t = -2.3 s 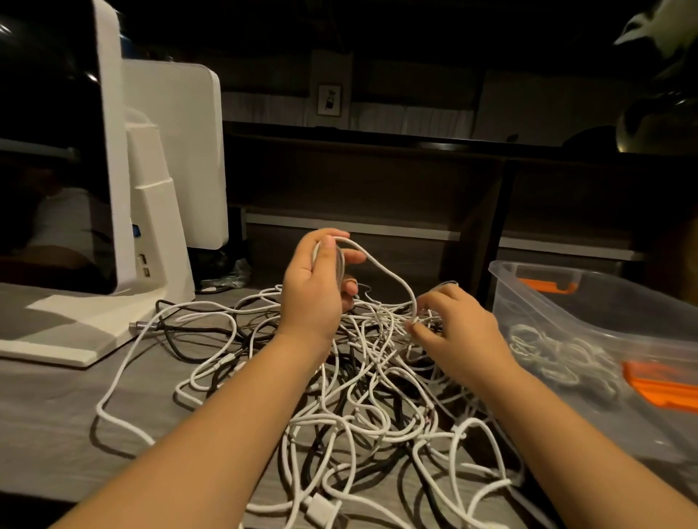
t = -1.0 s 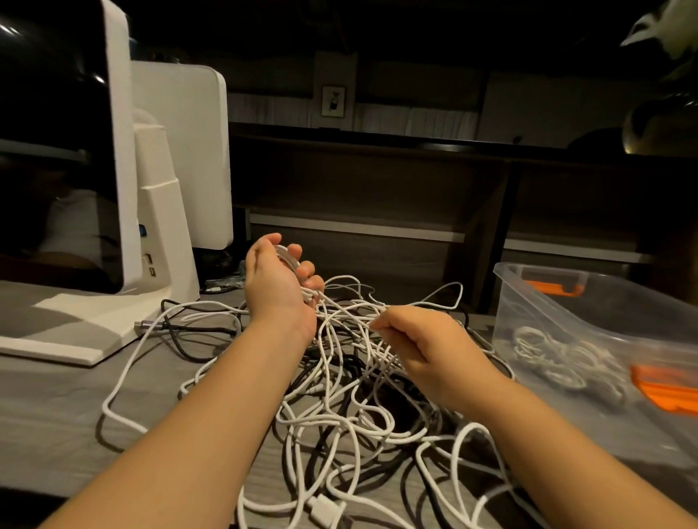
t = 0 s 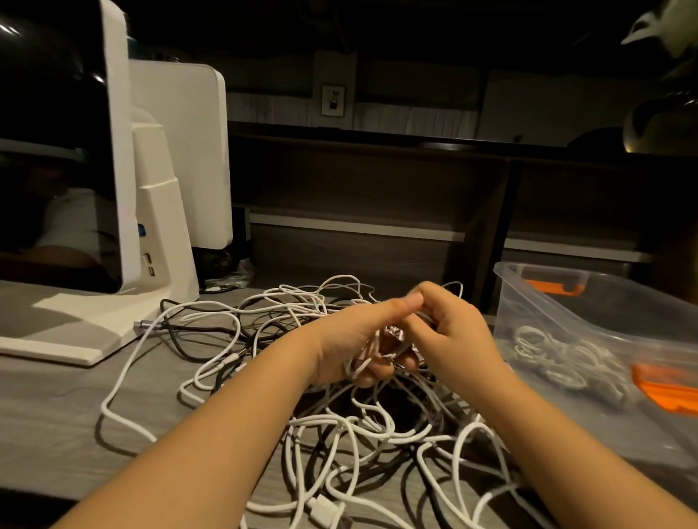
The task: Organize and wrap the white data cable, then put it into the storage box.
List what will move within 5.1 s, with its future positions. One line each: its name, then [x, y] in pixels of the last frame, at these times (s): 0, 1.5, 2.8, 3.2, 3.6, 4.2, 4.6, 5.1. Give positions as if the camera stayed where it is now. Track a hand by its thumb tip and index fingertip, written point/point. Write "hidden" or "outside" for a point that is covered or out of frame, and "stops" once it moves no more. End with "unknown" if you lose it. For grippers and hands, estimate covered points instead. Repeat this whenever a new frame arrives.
white data cable: [373, 349] [338, 339] [384, 351] [380, 305] [371, 298] [375, 297] [401, 326] [396, 322]
left hand: [424, 292]/[431, 339] [316, 225]/[341, 243] [417, 328]/[415, 349] [382, 269]/[402, 301] [364, 263]/[385, 299] [373, 264]/[393, 302] [401, 328]/[416, 346] [401, 312]/[412, 327]
right hand: [398, 308]/[397, 320] [356, 345]/[334, 336] [409, 292]/[414, 303] [406, 310]/[390, 312] [401, 336]/[381, 324] [405, 320]/[407, 267] [411, 297]/[403, 301] [403, 314]/[413, 331]

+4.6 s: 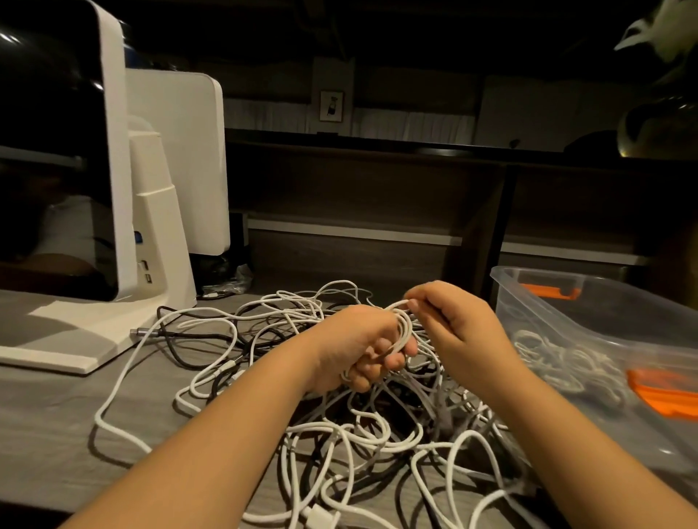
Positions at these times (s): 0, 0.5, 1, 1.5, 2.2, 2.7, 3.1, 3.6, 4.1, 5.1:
white data cable: [397, 333] [392, 329] [367, 304] [386, 323] [400, 350] [407, 346] [389, 316] [374, 308] [357, 306] [406, 341]
left hand: [398, 334]/[413, 352] [397, 318]/[408, 333] [359, 293]/[374, 303] [372, 319]/[376, 339] [396, 349]/[394, 363] [399, 348]/[413, 350] [384, 305]/[399, 308] [370, 298]/[387, 304] [346, 288]/[360, 300] [414, 350]/[420, 330]
right hand: [407, 303]/[399, 307] [400, 320]/[409, 337] [378, 347]/[381, 365] [379, 339]/[370, 313] [396, 331]/[388, 335] [399, 313]/[405, 319] [392, 328]/[392, 341] [376, 335]/[379, 359] [379, 351]/[377, 365] [401, 314]/[406, 320]

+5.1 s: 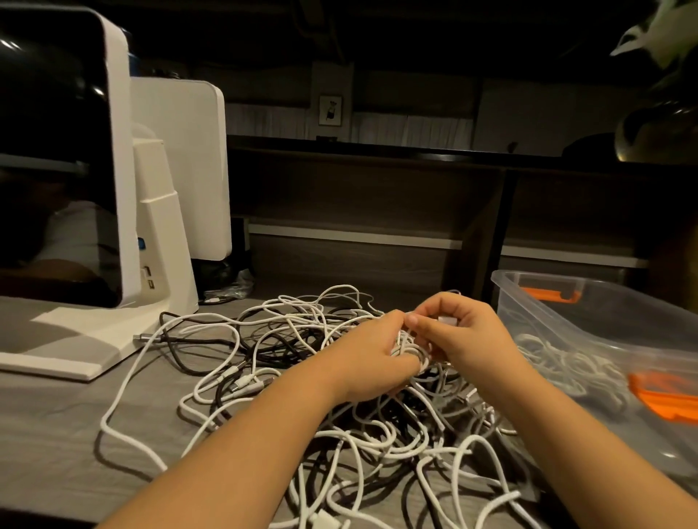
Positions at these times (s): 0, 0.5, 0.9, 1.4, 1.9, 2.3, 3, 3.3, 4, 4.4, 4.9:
white data cable: [408, 345] [397, 317] [373, 307] [376, 307] [388, 313] [405, 321] [400, 327] [401, 328] [414, 308] [409, 321] [406, 323]
left hand: [417, 354]/[422, 334] [392, 301]/[406, 314] [363, 302]/[377, 313] [368, 292]/[379, 310] [395, 318]/[401, 308] [399, 346]/[416, 323] [413, 333]/[405, 293] [407, 299]/[428, 323] [414, 315]/[421, 312] [411, 326]/[417, 318] [409, 325]/[412, 319]
right hand: [403, 318]/[408, 325] [393, 325]/[393, 330] [378, 336]/[379, 354] [384, 329]/[377, 326] [392, 320]/[389, 322] [396, 323]/[408, 332] [404, 316]/[411, 316] [403, 314]/[409, 308] [415, 306]/[410, 296] [405, 316]/[415, 320] [406, 317]/[414, 323]

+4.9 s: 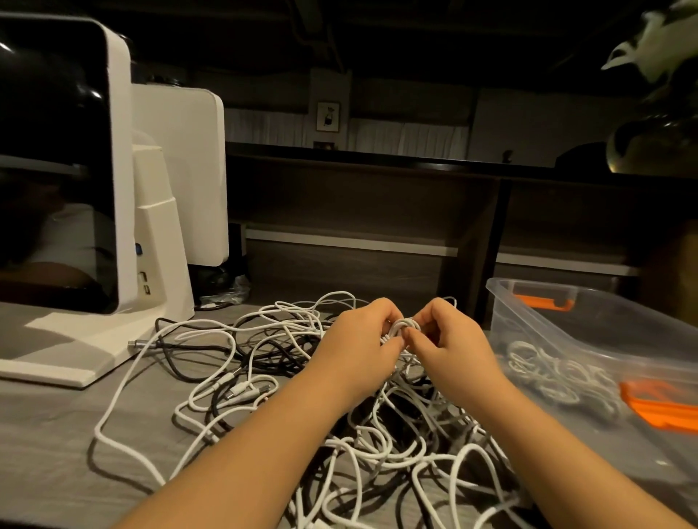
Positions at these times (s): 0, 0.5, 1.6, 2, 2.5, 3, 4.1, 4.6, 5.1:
white data cable: [401, 329] [410, 327] [570, 275] [620, 438] stops
white data cable: hidden hidden hidden hidden hidden hidden [375, 289] [371, 281] [399, 284]
left hand: [405, 332]/[408, 326] [404, 319]/[416, 307] [581, 280]/[578, 261] [566, 293]/[571, 277] [406, 319]/[421, 313] [390, 318]/[399, 317] [338, 277]/[357, 280] [319, 261]/[340, 264] [362, 273]/[384, 280]
right hand: [401, 324]/[409, 330] [406, 318]/[411, 330] [596, 281]/[600, 269] [576, 278]/[569, 285] [414, 303]/[413, 315] [398, 394]/[375, 386] [440, 304]/[436, 309] [407, 352]/[405, 339] [417, 338]/[406, 310]

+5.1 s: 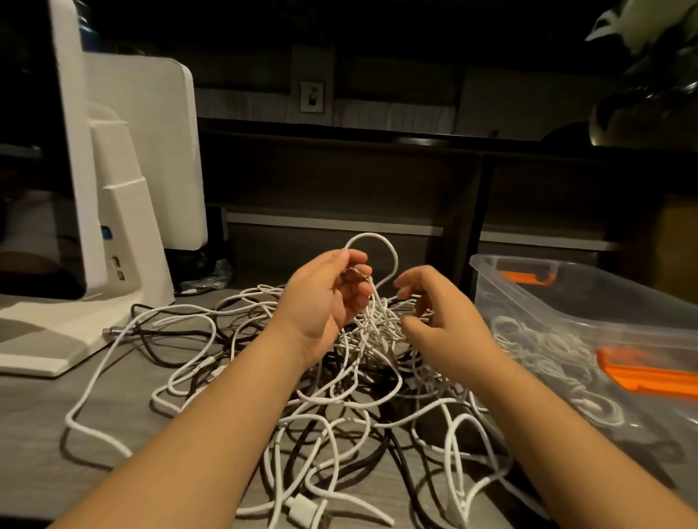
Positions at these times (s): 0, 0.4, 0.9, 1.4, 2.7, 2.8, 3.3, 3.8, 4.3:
white data cable: [382, 262] [404, 267] [392, 283] [398, 257] [348, 297] [348, 302] [341, 333] [387, 340] [391, 315]
left hand: [344, 251]/[366, 258] [369, 262]/[395, 272] [352, 251]/[368, 263] [377, 263]/[379, 297] [295, 249]/[318, 255] [294, 244]/[320, 254] [326, 238]/[354, 262] [414, 291]/[410, 332] [396, 292]/[395, 325]
right hand: [401, 316]/[389, 288] [412, 311]/[401, 306] [427, 287]/[413, 268] [432, 266]/[426, 265] [384, 301]/[383, 313] [386, 305]/[384, 317] [355, 354]/[339, 352] [388, 313]/[386, 300] [400, 282]/[391, 306]

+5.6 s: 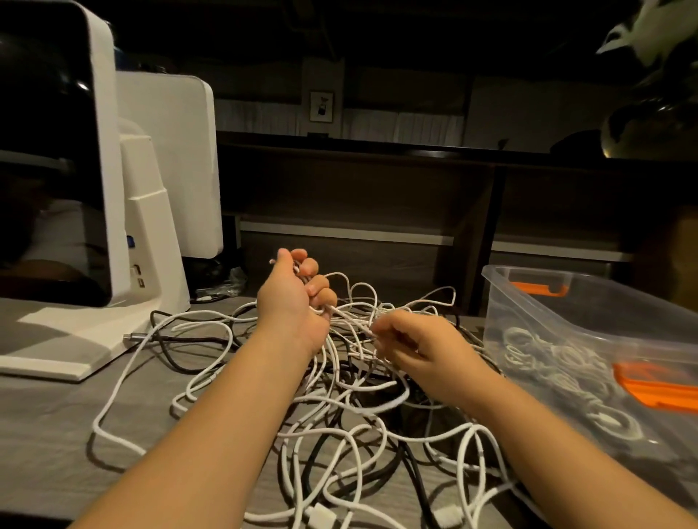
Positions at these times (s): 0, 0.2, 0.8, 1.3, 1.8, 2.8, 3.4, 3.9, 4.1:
white data cable: [314, 300] [314, 297] [372, 337] [378, 359] [393, 335] [348, 289] [336, 290] stops
left hand: [282, 249]/[307, 253] [287, 249]/[310, 243] [382, 283]/[396, 328] [424, 313]/[418, 351] [411, 331]/[413, 358] [357, 225]/[396, 223] [314, 248]/[341, 243] [311, 253]/[342, 245] [308, 250]/[335, 239]
right hand: [378, 342]/[363, 335] [367, 343]/[367, 356] [375, 330]/[373, 332] [398, 328]/[389, 328] [412, 304]/[395, 318] [388, 336]/[385, 323] [364, 337]/[365, 342] [393, 306]/[386, 325] [368, 330]/[367, 347]

